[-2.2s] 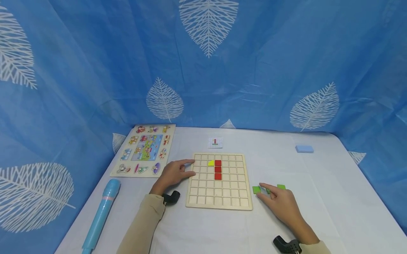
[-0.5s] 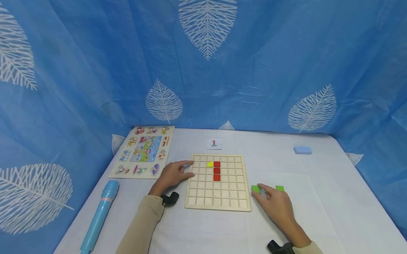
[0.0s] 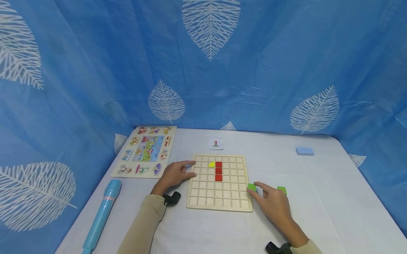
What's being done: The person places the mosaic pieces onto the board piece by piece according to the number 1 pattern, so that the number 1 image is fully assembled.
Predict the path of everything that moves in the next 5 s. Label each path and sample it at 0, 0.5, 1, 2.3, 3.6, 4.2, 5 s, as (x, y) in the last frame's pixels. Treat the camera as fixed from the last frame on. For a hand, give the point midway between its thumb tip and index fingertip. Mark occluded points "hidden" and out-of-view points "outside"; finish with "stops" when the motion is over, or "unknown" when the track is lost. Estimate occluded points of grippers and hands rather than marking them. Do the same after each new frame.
green square mosaic tile: (252, 188) (236, 186) (223, 186) (211, 184) stops
right hand: (253, 188) (236, 189) (223, 190) (211, 186) (213, 187) (236, 189) (273, 194)

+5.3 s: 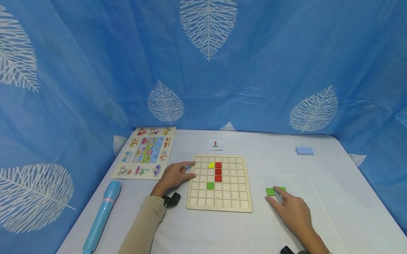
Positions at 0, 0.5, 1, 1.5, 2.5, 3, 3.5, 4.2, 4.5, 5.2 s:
green square mosaic tile: (270, 192) (270, 192) (270, 191) (260, 192) (235, 188) (223, 187) (217, 186) stops
right hand: (273, 194) (272, 193) (272, 192) (262, 195) (236, 190) (223, 189) (217, 188) (218, 187) (218, 186) (234, 190)

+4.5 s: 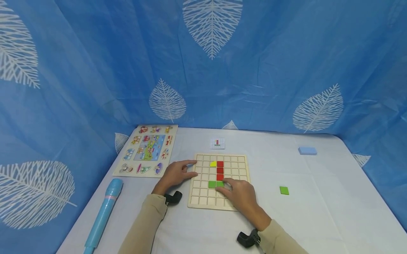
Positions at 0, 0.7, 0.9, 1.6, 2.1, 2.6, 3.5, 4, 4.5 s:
green square mosaic tile: (284, 190) (284, 190) (284, 190) (284, 190) (284, 191) (284, 191) (283, 192) (276, 194) (266, 191)
right hand: (220, 186) (237, 190) (245, 192) (276, 194) (286, 193) (287, 194) (285, 194) (279, 196) (268, 194)

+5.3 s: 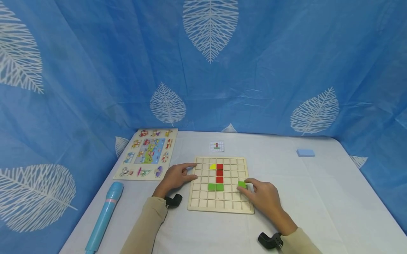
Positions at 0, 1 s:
green square mosaic tile: (242, 185) (228, 187)
right hand: (243, 187) (229, 190)

